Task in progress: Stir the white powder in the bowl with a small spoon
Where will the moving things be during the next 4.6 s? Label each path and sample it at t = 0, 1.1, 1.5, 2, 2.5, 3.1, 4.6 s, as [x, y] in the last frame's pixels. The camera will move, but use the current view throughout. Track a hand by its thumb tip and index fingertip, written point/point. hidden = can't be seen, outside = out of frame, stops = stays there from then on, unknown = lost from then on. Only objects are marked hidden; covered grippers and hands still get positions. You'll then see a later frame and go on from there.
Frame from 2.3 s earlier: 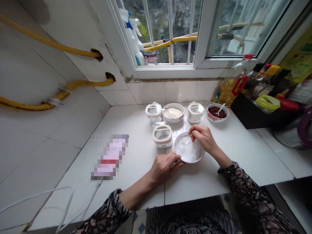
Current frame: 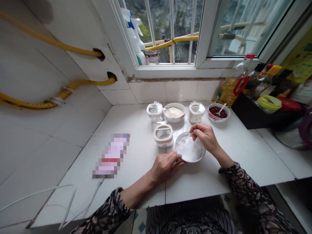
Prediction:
small white plastic spoon: [191, 136] [191, 129] [195, 134] [195, 133] [194, 133] [197, 132] [193, 131]
right hand: [194, 131]/[190, 134] [199, 125]/[195, 127] [199, 128]/[197, 132] [203, 125]/[201, 127] [199, 128]/[196, 130] [202, 127]/[199, 131] [201, 124]/[199, 125]

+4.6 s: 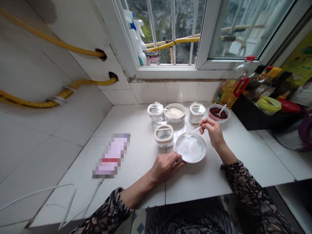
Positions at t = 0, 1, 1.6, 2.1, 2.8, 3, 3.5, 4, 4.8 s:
small white plastic spoon: [194, 131] [194, 135] [195, 132] [182, 127] [195, 135] [193, 135] [196, 132] [187, 130] [195, 134]
right hand: [202, 124]/[200, 126] [198, 131]/[196, 134] [202, 127]/[200, 128] [192, 125]/[190, 125] [200, 132]/[198, 135] [198, 131]/[196, 134] [204, 125]/[202, 127] [196, 125]/[194, 125] [201, 130]/[198, 134]

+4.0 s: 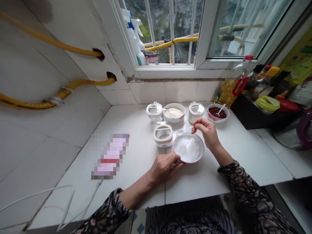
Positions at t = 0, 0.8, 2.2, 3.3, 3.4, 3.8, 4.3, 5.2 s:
small white plastic spoon: [186, 130] [194, 133] [194, 133] [193, 134] [192, 135] [194, 133] [194, 134] [173, 133]
right hand: [195, 125]/[193, 125] [200, 130]/[198, 133] [200, 128]/[197, 130] [199, 130]/[196, 133] [196, 132]/[194, 135] [199, 127]/[197, 131] [201, 127]/[198, 128] [187, 133]/[182, 136]

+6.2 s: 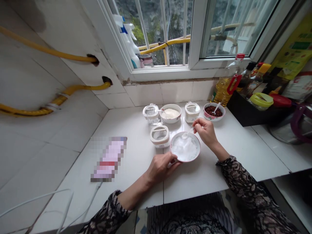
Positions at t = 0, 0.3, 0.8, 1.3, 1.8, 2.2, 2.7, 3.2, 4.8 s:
small white plastic spoon: [189, 132] [189, 131] [168, 133] [186, 133] [187, 133] [187, 134] [189, 133] [179, 126] [179, 127]
right hand: [196, 126]/[193, 127] [196, 124]/[193, 126] [181, 133]/[175, 135] [191, 130]/[188, 133] [193, 128]/[190, 131] [192, 128]/[189, 132] [194, 127]/[191, 130] [188, 124]/[186, 124] [188, 125]/[186, 124]

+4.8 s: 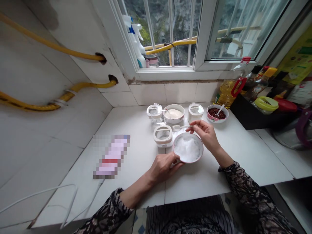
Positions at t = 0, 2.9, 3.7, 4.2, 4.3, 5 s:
small white plastic spoon: [183, 127] [167, 136] [189, 136] [193, 135] [191, 135] [194, 134]
right hand: [192, 125]/[190, 125] [178, 135]/[172, 138] [195, 134]/[191, 137] [199, 130]/[196, 132] [197, 132]/[194, 134] [201, 129]/[198, 131]

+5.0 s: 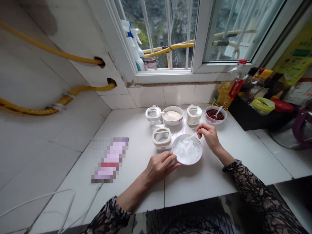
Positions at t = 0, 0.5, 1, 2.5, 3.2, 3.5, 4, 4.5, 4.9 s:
small white plastic spoon: [193, 136] [191, 137] [191, 134] [193, 134] [191, 134] [177, 129] [186, 135] [190, 135] [189, 136]
right hand: [199, 131]/[197, 132] [197, 132]/[195, 134] [198, 129]/[196, 130] [198, 129]/[196, 131] [198, 126]/[196, 128] [186, 129]/[185, 128] [193, 131]/[190, 134] [196, 130]/[193, 132] [196, 130]/[193, 132]

